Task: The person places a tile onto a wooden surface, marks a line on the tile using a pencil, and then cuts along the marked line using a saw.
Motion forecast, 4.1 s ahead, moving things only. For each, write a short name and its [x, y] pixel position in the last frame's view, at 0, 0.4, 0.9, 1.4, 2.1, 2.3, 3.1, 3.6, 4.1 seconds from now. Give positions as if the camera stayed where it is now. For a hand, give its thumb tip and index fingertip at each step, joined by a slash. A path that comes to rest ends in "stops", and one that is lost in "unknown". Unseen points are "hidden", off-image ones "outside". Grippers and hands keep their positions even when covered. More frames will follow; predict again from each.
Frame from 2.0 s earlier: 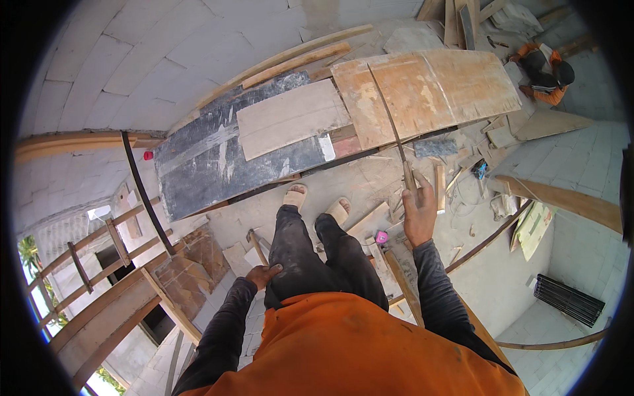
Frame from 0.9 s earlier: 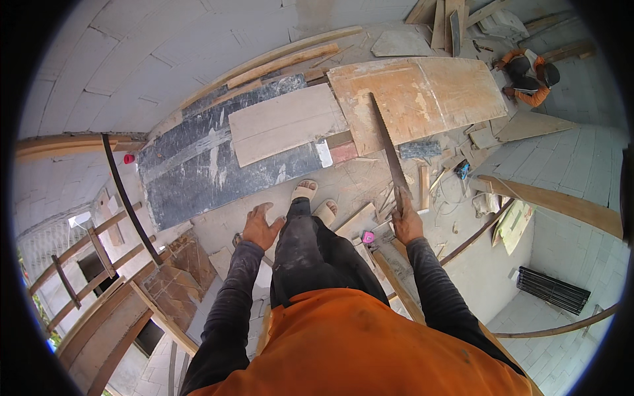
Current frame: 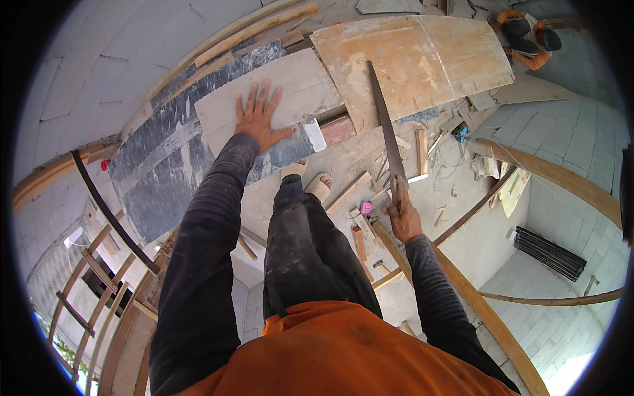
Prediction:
hand saw with wooden handle: [389, 137] [389, 134] [395, 134] [369, 135] [374, 136] [379, 139] [365, 147] [376, 123] [342, 118]
left hand: [290, 133]/[280, 87] [267, 138]/[249, 109] [274, 271]/[272, 280] [241, 141]/[203, 126] [250, 171]/[221, 127] [249, 171]/[234, 117] [245, 162]/[204, 134] [282, 97]/[270, 69] [299, 84]/[279, 60]
right hand: [389, 205]/[401, 177] [394, 202]/[406, 180] [401, 195]/[409, 176] [386, 193]/[390, 173] [391, 202]/[396, 179] [398, 205]/[404, 182] [393, 206]/[395, 185] [399, 202]/[405, 178] [366, 174]/[367, 155]

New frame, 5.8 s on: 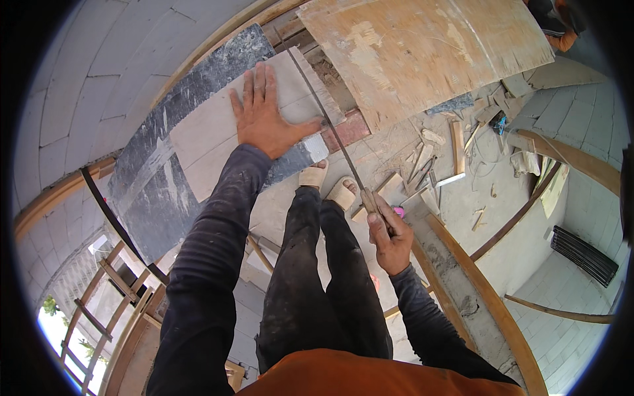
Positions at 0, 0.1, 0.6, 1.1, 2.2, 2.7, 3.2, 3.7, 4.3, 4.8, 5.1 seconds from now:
hand saw with wooden handle: [338, 141] [340, 142] [337, 140] [329, 132] [321, 120] [317, 116] [320, 119] [331, 135] [344, 167] [345, 151] [337, 145]
left hand: [315, 122]/[269, 66] [314, 122]/[268, 66] [312, 124]/[266, 68] [305, 129]/[266, 71] [287, 119]/[255, 69] [289, 124]/[256, 70] [291, 124]/[258, 70] [302, 119]/[261, 67] [310, 118]/[260, 67] [312, 117]/[264, 64] [310, 121]/[262, 69]
right hand: [371, 217]/[373, 197] [374, 226]/[377, 204] [375, 223]/[379, 204] [350, 193]/[360, 165] [345, 195]/[347, 166] [345, 199]/[349, 169] [349, 199]/[348, 173] [364, 209]/[366, 182] [376, 247]/[380, 223] [386, 251]/[391, 228] [373, 228]/[376, 204]

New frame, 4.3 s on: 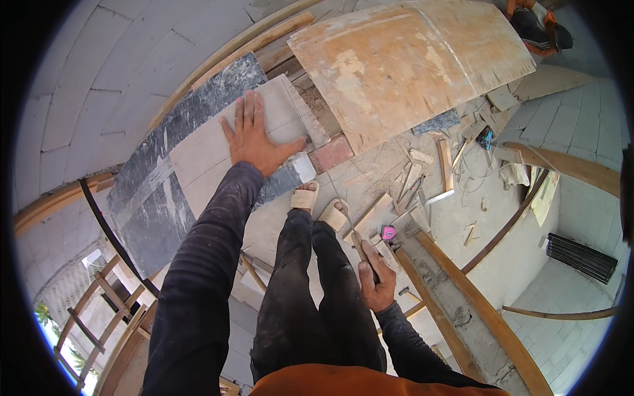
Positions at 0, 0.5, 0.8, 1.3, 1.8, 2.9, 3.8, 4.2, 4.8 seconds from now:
hand saw with wooden handle: [332, 186] [332, 171] [325, 166] [327, 167] [320, 148] [307, 89] [306, 109] [332, 87] [356, 125]
pale grey rectangular tile: [246, 144] [245, 144] [242, 147] [243, 146] [247, 143] [230, 108] [233, 106] [239, 105] [241, 108]
left hand: [300, 141]/[255, 93] [302, 141]/[259, 90] [300, 144]/[257, 95] [300, 143]/[258, 94] [304, 144]/[262, 92] [278, 125]/[259, 70] [270, 96]/[236, 57] [264, 134]/[250, 61] [297, 128]/[275, 66]
right hand: [363, 260]/[366, 238] [373, 264]/[377, 242] [360, 242]/[363, 220] [366, 251]/[368, 229] [350, 210]/[353, 187] [343, 181]/[360, 137] [350, 177]/[351, 161] [381, 151]/[380, 137] [404, 213]/[403, 193]

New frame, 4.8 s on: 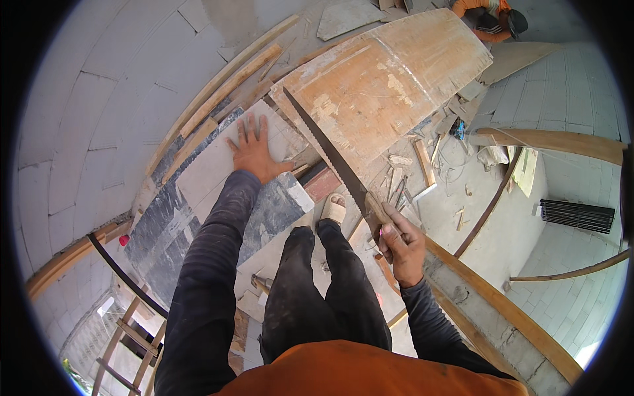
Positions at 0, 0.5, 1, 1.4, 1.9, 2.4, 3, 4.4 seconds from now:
hand saw with wooden handle: [339, 164] [336, 170] [330, 199] [335, 200] [334, 222] [319, 197] [305, 182] [337, 231]
pale grey rectangular tile: [241, 158] [211, 178] [226, 177] [228, 173] [227, 175] [230, 177] [228, 183] [234, 187]
left hand: [290, 167]/[262, 117] [267, 149]/[260, 128] [277, 161]/[268, 136] [275, 152]/[268, 133] [278, 160]/[273, 135] [281, 160]/[276, 136] [280, 173]/[277, 149] [285, 175]/[283, 150]
right hand: [385, 225]/[383, 208] [383, 261]/[389, 214] [378, 275]/[378, 242] [391, 276]/[390, 243] [379, 292]/[381, 255] [368, 261]/[370, 226] [353, 249]/[354, 220] [382, 302]/[383, 270]

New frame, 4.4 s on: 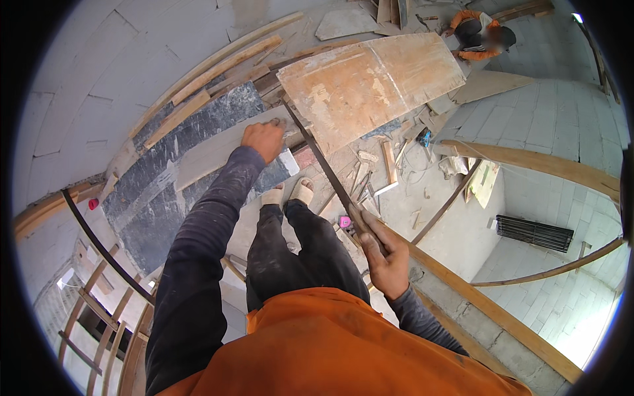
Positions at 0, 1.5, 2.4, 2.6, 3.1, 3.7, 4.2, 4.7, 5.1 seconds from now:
hand saw with wooden handle: [330, 175] [304, 128] [329, 172] [312, 152] [329, 175] [323, 162] [309, 137] [310, 141] [306, 130]
pale grey rectangular tile: [233, 147] [235, 150] [238, 153] [237, 154] [235, 153] [239, 156] stops
left hand: [279, 143]/[281, 122] [288, 151]/[288, 131] [285, 148]/[286, 129] [287, 155]/[288, 136] [283, 142]/[285, 124] [288, 151]/[290, 133] [291, 152]/[295, 133] [291, 155]/[291, 139] [289, 151]/[292, 134]
right hand: [362, 234]/[362, 211] [325, 160]/[328, 141] [353, 212]/[352, 188] [340, 195]/[340, 175] [364, 236]/[363, 213] [347, 206]/[349, 187] [336, 176]/[336, 158] [337, 174]/[336, 155] [332, 174]/[331, 157]

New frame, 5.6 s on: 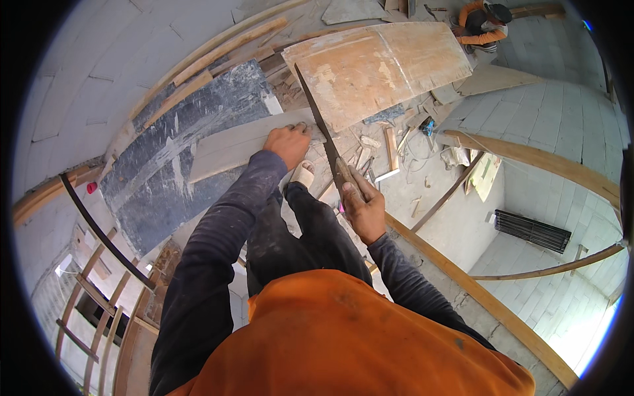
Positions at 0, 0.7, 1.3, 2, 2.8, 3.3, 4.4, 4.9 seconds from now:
hand saw with wooden handle: [327, 142] [342, 173] [330, 138] [415, 156] [388, 170] [364, 144] [387, 203] [374, 217]
pale grey rectangular tile: [253, 144] [255, 142] [253, 140] [302, 94] [297, 107] [302, 107] [302, 117] [302, 117]
left hand: [303, 146]/[308, 131] [296, 139]/[302, 123] [299, 144]/[308, 126] [305, 143]/[326, 133] [269, 103]/[244, 81] [259, 77]/[248, 58] [251, 95]/[247, 86] [243, 93]/[240, 89]
right hand: [346, 183]/[350, 169] [362, 226]/[367, 203] [346, 178]/[350, 159] [425, 225]/[432, 204] [408, 224]/[412, 205] [395, 205]/[400, 182] [407, 255]/[404, 241] [398, 258]/[389, 243]

